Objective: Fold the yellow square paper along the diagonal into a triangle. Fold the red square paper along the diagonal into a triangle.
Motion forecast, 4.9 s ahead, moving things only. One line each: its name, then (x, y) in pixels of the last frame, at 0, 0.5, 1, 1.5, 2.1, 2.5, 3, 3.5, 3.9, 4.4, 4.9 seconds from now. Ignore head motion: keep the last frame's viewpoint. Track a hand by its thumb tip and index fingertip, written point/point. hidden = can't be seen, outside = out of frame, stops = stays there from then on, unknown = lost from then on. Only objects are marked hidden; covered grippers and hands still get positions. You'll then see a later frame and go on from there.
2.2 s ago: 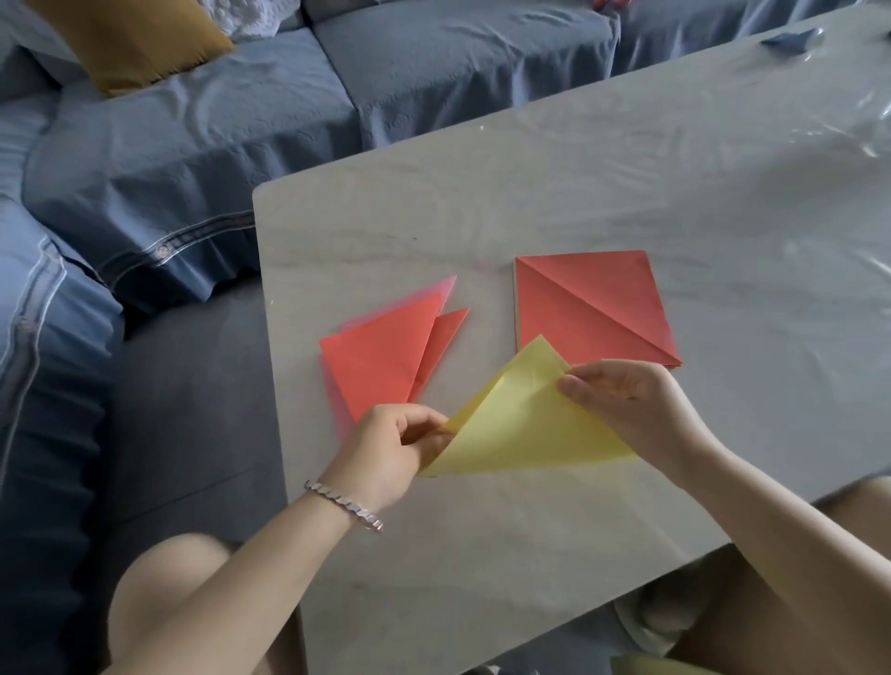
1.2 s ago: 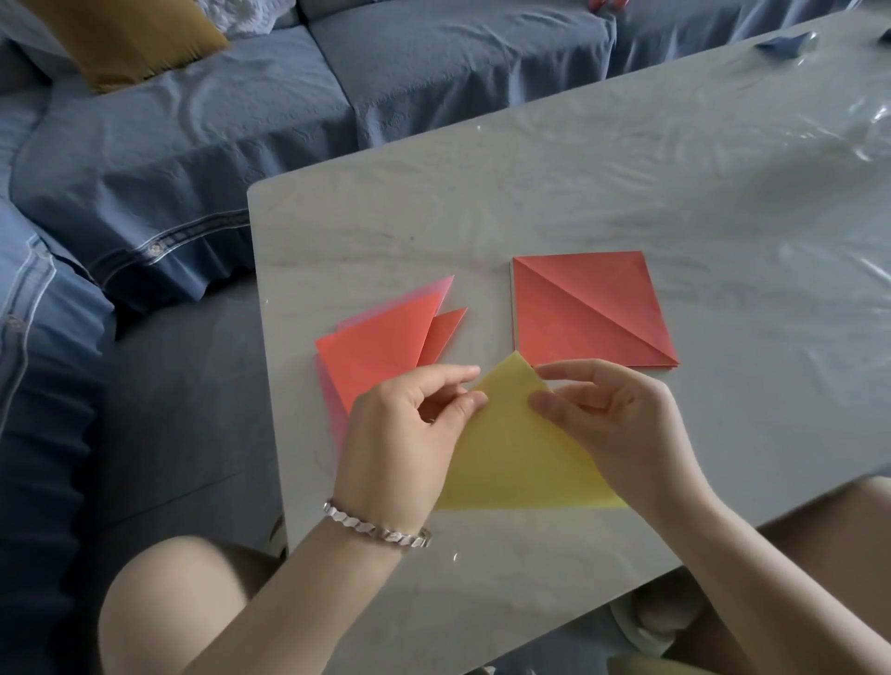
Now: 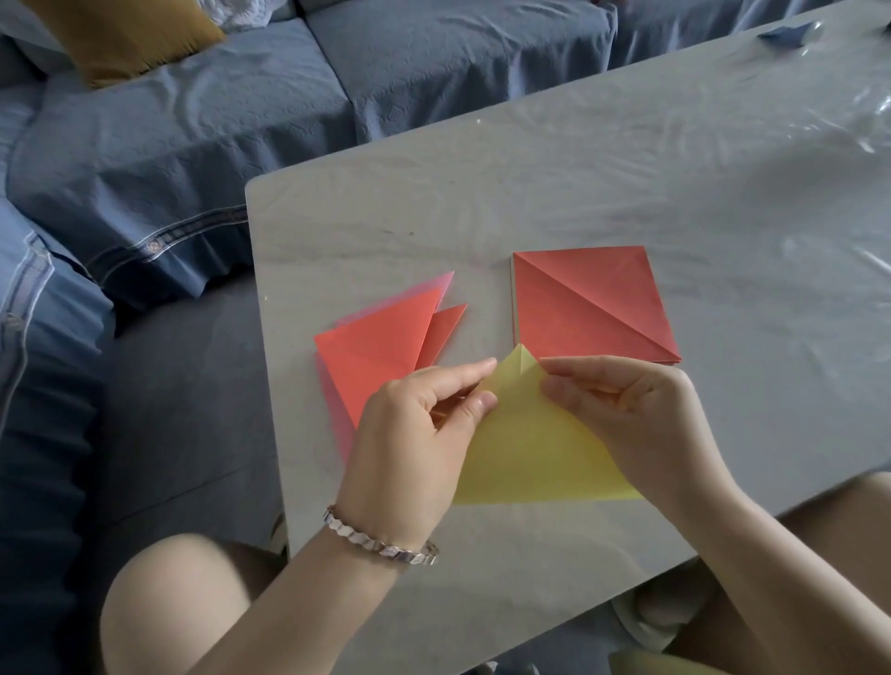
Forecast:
yellow paper sheet: (523, 441) (527, 436) (525, 474) (438, 416) (440, 426) (445, 432) (449, 430) (460, 436) (464, 429) (390, 359) (376, 341)
left hand: (493, 391)/(504, 354) (495, 403)/(512, 370) (517, 420)/(516, 429) (398, 425)/(400, 427) (401, 435)/(404, 437) (400, 436)/(402, 437) (397, 436)/(402, 438) (395, 437)/(400, 438) (392, 418)/(402, 420) (350, 340)/(336, 304) (418, 389)/(430, 381)
right hand: (532, 381)/(536, 371) (533, 389)/(536, 382) (518, 423)/(506, 421) (468, 478)/(456, 459) (459, 398)/(461, 363) (452, 352)/(453, 329) (498, 437)/(494, 433) (535, 555)/(513, 549) (552, 480)/(562, 496) (567, 370)/(568, 317) (582, 336)/(588, 346)

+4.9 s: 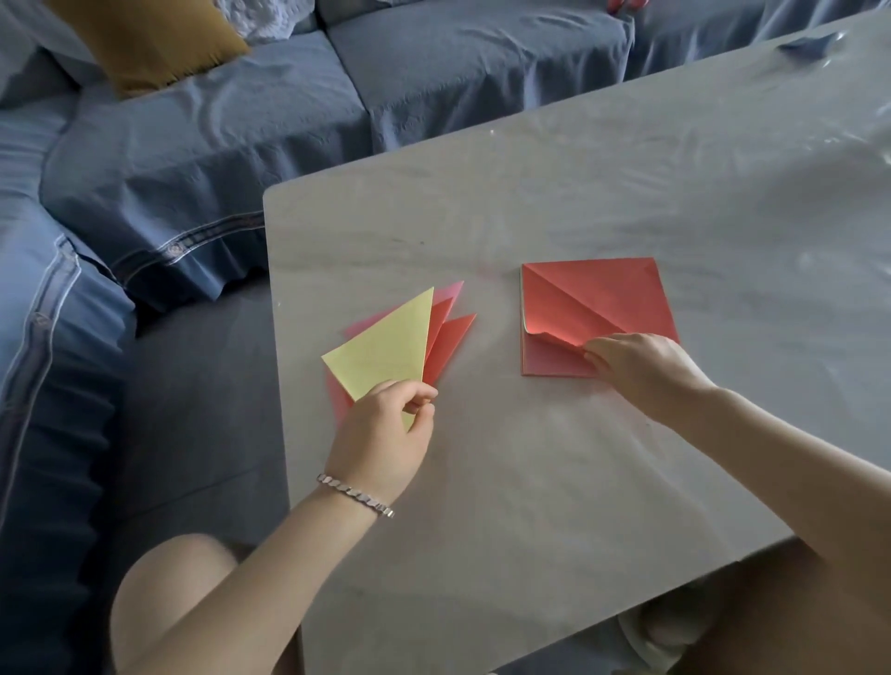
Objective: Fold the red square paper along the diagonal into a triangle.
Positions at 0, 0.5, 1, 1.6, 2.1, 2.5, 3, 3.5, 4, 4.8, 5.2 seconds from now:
red paper sheet: (596, 305) (587, 324) (518, 413) (480, 411) (494, 402) (517, 416) (530, 442) (530, 454) (539, 454) (534, 464) (534, 505)
left hand: (424, 398)/(436, 390) (431, 406)/(443, 401) (471, 384)/(446, 382) (408, 388)/(405, 374) (408, 414)/(412, 401) (428, 451)/(427, 436) (516, 417)/(516, 369) (508, 418)/(507, 401) (510, 408)/(510, 388) (497, 414)/(510, 389) (507, 431)/(517, 428)
right hand: (589, 349)/(595, 359) (582, 379)/(580, 361) (519, 478)/(519, 476) (586, 437)/(574, 432) (523, 459)/(512, 454) (541, 389)/(543, 395) (526, 399)/(529, 403) (529, 398)/(545, 390) (545, 392)/(548, 387) (537, 401)/(543, 392) (510, 439)/(499, 435)

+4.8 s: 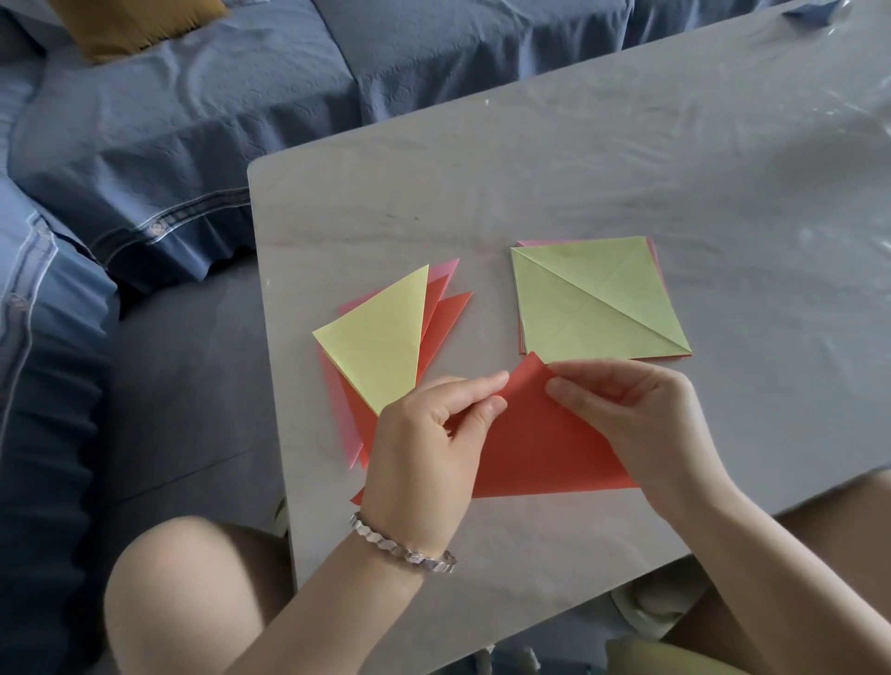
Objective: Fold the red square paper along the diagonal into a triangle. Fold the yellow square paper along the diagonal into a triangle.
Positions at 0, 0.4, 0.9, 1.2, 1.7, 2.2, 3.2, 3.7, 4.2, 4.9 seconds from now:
red paper sheet: (537, 443) (537, 490) (452, 418) (450, 416) (454, 418) (455, 423) (376, 352) (369, 337) stops
yellow paper sheet: (594, 298) (594, 298) (594, 298) (594, 298) (594, 298) (594, 298) (592, 294) (521, 335) (511, 397) (531, 421)
left hand: (498, 393)/(511, 367) (508, 410)/(519, 406) (396, 399)/(405, 403) (394, 399)/(401, 405) (393, 396)/(400, 401) (391, 399)/(398, 405) (323, 297)/(320, 299) (450, 329)/(430, 343) (449, 386)/(442, 381) (502, 383)/(495, 350)
right hand: (539, 379)/(546, 370) (511, 418)/(500, 414) (484, 457)/(475, 461) (485, 413)/(490, 404) (483, 350)/(486, 327) (474, 482)/(480, 383) (553, 354)/(551, 322) (561, 390)/(554, 384) (559, 400)/(561, 403) (535, 368)/(547, 370)

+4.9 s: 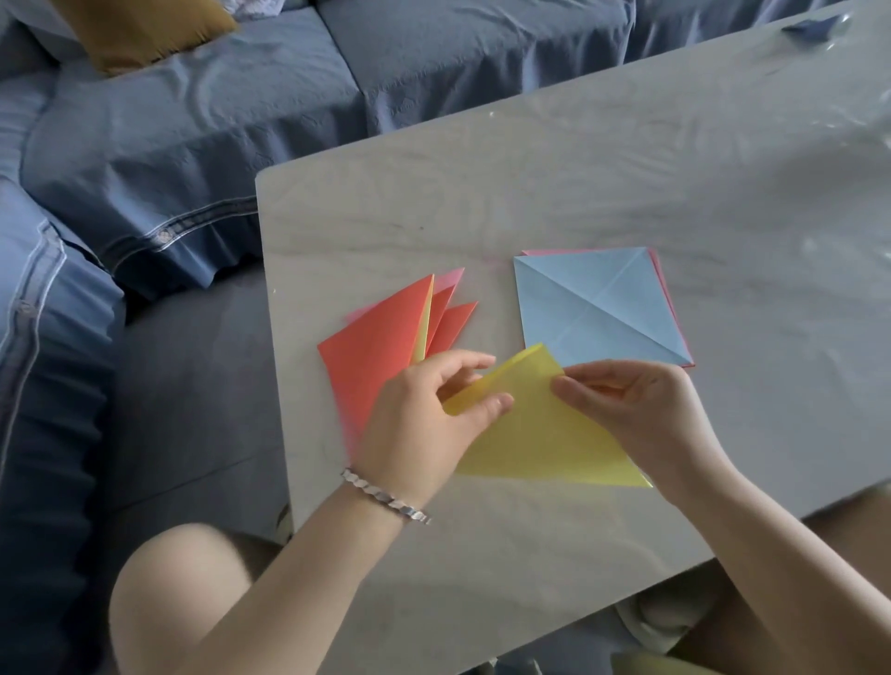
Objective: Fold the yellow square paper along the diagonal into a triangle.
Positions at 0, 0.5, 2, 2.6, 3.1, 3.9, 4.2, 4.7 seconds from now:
yellow paper sheet: (539, 431) (541, 430) (547, 501) (465, 441) (470, 446) (468, 454) (468, 452) (417, 373)
left hand: (509, 393)/(502, 360) (509, 390)/(513, 364) (517, 432)/(522, 428) (408, 420)/(414, 424) (409, 424)/(411, 426) (405, 428)/(411, 432) (404, 428)/(409, 433) (347, 344)/(356, 345)
right hand: (542, 378)/(554, 380) (548, 370)/(555, 362) (507, 430)/(505, 424) (499, 464)/(495, 480) (490, 368)/(486, 343) (498, 540)/(493, 421) (502, 579)/(497, 423) (563, 383)/(565, 328)

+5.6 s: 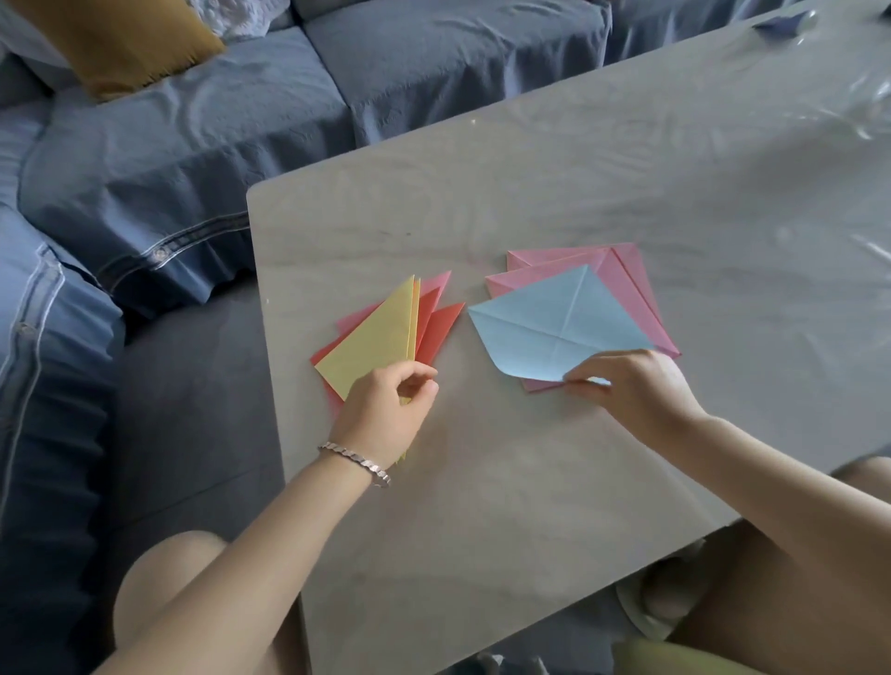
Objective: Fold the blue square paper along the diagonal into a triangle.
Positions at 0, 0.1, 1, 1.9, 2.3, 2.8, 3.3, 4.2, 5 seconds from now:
blue paper sheet: (560, 328) (540, 338) (491, 383) (501, 429) (502, 443) (503, 443) (508, 449) (507, 466) (445, 429)
left hand: (429, 380)/(436, 374) (443, 372)/(435, 358) (417, 390)/(418, 374) (478, 403)/(489, 378) (476, 405)/(488, 372) (484, 408)/(493, 374) (484, 407)/(498, 380) (464, 413)/(472, 414) (393, 418)/(399, 420)
right hand: (569, 386)/(574, 383) (560, 387)/(564, 384) (541, 409)/(542, 418) (527, 409)/(538, 410) (521, 407)/(535, 394) (521, 406)/(519, 395) (522, 407)/(524, 400) (492, 402)/(480, 386) (476, 428)/(488, 388)

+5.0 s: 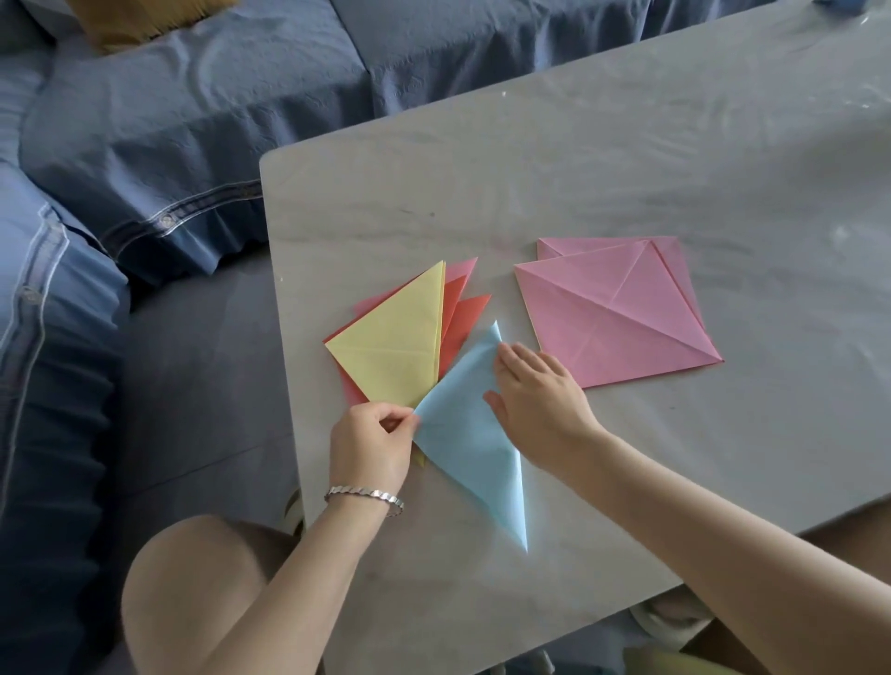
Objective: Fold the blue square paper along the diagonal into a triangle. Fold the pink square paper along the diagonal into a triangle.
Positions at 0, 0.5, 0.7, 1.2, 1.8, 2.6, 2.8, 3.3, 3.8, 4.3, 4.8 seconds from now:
blue paper sheet: (473, 431) (472, 434) (473, 434) (477, 439) (430, 396) (397, 357) stops
pink paper sheet: (613, 309) (613, 309) (613, 309) (613, 309) (615, 302) (540, 415) (532, 414) (559, 466) (578, 465) stops
left hand: (414, 413)/(420, 416) (410, 414)/(418, 416) (411, 414)/(417, 416) (410, 414)/(417, 418) (359, 350)/(371, 351) (461, 389)/(431, 355) (458, 398)/(466, 384) (471, 450)/(479, 433) (529, 418)/(533, 399) (532, 418)/(532, 388) (521, 408)/(528, 385)
right hand: (498, 426)/(513, 385) (484, 374)/(488, 318) (489, 432)/(497, 353) (511, 560)/(517, 449) (573, 350)/(576, 349) (572, 474)/(562, 463) (581, 448)/(571, 442) (569, 413)/(567, 410) (567, 404)/(577, 373) (574, 408)/(582, 397) (572, 408)/(576, 394)

